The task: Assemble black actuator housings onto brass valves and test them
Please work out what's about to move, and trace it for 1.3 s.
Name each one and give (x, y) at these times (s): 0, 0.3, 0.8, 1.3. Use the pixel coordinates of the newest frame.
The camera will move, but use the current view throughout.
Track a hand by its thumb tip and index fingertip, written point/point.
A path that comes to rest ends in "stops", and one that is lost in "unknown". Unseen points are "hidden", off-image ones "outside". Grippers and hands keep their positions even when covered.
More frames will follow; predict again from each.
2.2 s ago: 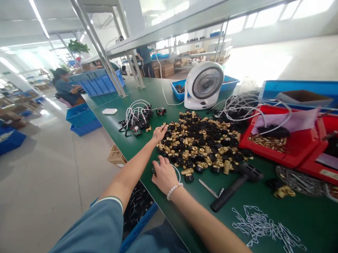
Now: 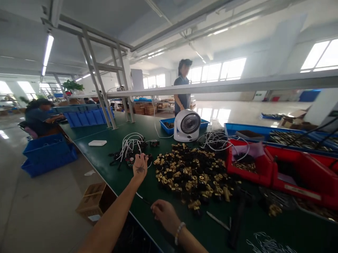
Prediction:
brass valve with black cap: (143, 157) (171, 166) hidden hidden
left hand: (150, 160)/(147, 156) (174, 164)/(172, 162) (110, 180)/(109, 177) outside
right hand: (154, 210)/(150, 210) (155, 210)/(150, 211) (139, 223)/(139, 209) (126, 202)/(122, 192)

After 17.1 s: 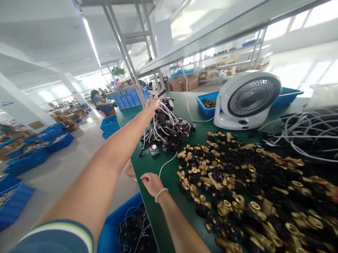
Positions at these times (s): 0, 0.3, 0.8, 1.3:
bunch of black actuator housings with white cables: (167, 126) (170, 130) (161, 133) (161, 133)
left hand: (161, 96)/(161, 100) (159, 110)/(156, 110) (149, 133)/(144, 132) (161, 134)/(160, 134)
right hand: (141, 178)/(140, 180) (146, 178)/(140, 178) (141, 183)/(138, 180) (139, 186)/(140, 181)

